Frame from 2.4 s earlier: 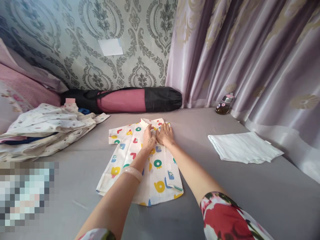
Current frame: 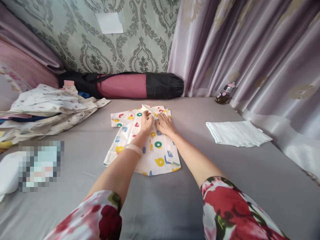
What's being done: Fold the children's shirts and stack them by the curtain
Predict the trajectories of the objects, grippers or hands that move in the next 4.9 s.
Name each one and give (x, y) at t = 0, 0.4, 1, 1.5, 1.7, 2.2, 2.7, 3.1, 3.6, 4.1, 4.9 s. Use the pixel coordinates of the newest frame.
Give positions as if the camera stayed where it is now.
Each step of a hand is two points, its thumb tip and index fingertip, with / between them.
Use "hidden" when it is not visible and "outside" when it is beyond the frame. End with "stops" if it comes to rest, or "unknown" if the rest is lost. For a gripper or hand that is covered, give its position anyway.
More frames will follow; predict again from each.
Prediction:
white children's shirt with colorful letters: (146, 138) (145, 138) (145, 138) (145, 138) (146, 140) (144, 143) (144, 142) (144, 141) (145, 140) (147, 140) (154, 140)
left hand: (152, 117)/(150, 111) (149, 138)/(148, 128) (150, 160)/(147, 143) (123, 144)/(124, 139) (120, 144)/(122, 139) (116, 144)/(121, 140) (114, 144)/(117, 139) (113, 142)/(115, 141) (114, 142)/(117, 145) (115, 144)/(118, 145) (128, 144)/(132, 139)
right hand: (156, 120)/(158, 114) (160, 135)/(164, 125) (157, 151)/(159, 139) (144, 161)/(144, 147) (143, 147)/(144, 146) (138, 115)/(142, 109) (138, 115)/(141, 109) (127, 118)/(131, 112) (113, 120)/(119, 120) (120, 119)/(118, 119) (151, 121)/(152, 117)

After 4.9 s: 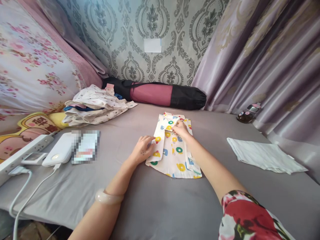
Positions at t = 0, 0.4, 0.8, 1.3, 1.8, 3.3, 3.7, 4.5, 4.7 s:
left hand: (154, 144)/(157, 140) (160, 150)/(161, 141) (164, 156)/(163, 144) (165, 155)/(163, 144) (165, 156)/(163, 144) (149, 143)/(153, 136) stops
right hand: (173, 127)/(173, 124) (165, 123)/(164, 120) (158, 120)/(160, 116) (159, 118)/(160, 115) (160, 118)/(163, 114) (176, 120)/(176, 121) (167, 120)/(166, 120) (157, 119)/(160, 115) (156, 120)/(160, 116)

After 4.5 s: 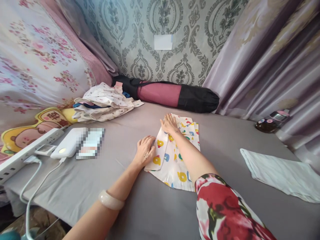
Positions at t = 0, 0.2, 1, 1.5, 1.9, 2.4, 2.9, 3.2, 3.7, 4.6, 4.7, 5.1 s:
white children's shirt with colorful letters: (176, 150) (176, 149) (176, 150) (177, 149) (177, 149) (177, 149) (177, 149) (178, 148) (177, 147) (179, 141) stops
left hand: (152, 147)/(157, 140) (153, 147)/(158, 140) (165, 154)/(165, 144) (165, 154)/(165, 143) (168, 165)/(167, 150) (170, 180)/(171, 164) (170, 185)/(172, 183) (171, 180)/(171, 182) (166, 176)/(171, 167) (154, 152)/(151, 154) (154, 152)/(151, 154) (155, 150)/(154, 144)
right hand: (162, 120)/(166, 116) (161, 121)/(165, 117) (176, 130)/(179, 124) (178, 136)/(180, 128) (184, 162)/(188, 149) (183, 171)/(184, 156) (174, 188)/(173, 167) (173, 190)/(173, 168) (194, 181)/(184, 162) (200, 166)/(200, 173) (200, 166)/(201, 173) (202, 165)/(203, 171)

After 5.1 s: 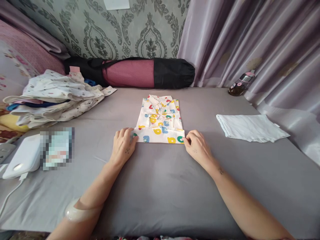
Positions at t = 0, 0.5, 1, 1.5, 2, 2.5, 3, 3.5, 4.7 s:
white children's shirt with colorful letters: (159, 121) (159, 121) (159, 121) (159, 121) (159, 121) (159, 121) (159, 121) (160, 120) (161, 144)
left hand: (137, 136)/(135, 131) (156, 141)/(157, 130) (157, 140)/(157, 129) (156, 140)/(157, 129) (155, 140)/(155, 129) (149, 137)/(146, 127) (158, 145)/(157, 134) (158, 140)/(158, 140) (130, 167)/(148, 158)
right hand: (185, 138)/(186, 142) (159, 146)/(157, 131) (156, 145)/(155, 131) (163, 143)/(160, 132) (163, 143)/(160, 132) (169, 140)/(170, 128) (168, 140)/(169, 128) (165, 142)/(160, 135) (192, 166)/(174, 157)

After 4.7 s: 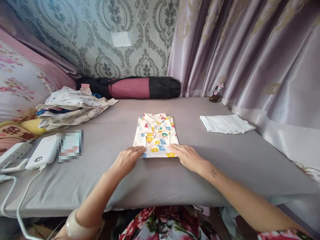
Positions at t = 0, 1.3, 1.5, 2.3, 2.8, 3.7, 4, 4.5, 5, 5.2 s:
white children's shirt with colorful letters: (156, 137) (158, 124) stops
left hand: (132, 156)/(146, 149) (142, 116)/(142, 120) (142, 117)/(142, 120) (141, 118)/(141, 119) (141, 117)/(138, 118) (154, 122)/(154, 118) (153, 121)/(150, 117) (150, 120)/(146, 116) (148, 120)/(146, 117) (147, 120)/(146, 119)
right hand: (181, 153)/(167, 148) (171, 118)/(171, 118) (171, 117)/(172, 118) unknown

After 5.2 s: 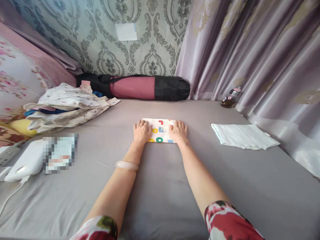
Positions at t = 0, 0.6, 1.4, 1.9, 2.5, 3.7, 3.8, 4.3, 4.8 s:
left hand: (151, 126)/(149, 124) (159, 132)/(158, 125) (154, 128)/(154, 123) (157, 127)/(159, 121) (157, 126)/(156, 121) (148, 132)/(145, 126) (147, 132)/(145, 126) (140, 129)/(142, 126) (136, 128)/(140, 125)
right hand: (171, 125)/(176, 121) (164, 128)/(164, 122) (158, 128)/(157, 123) (161, 127)/(159, 121) (165, 125)/(166, 120) (165, 127)/(168, 122) (165, 128)/(168, 122) (154, 127)/(158, 122) (150, 126)/(153, 121)

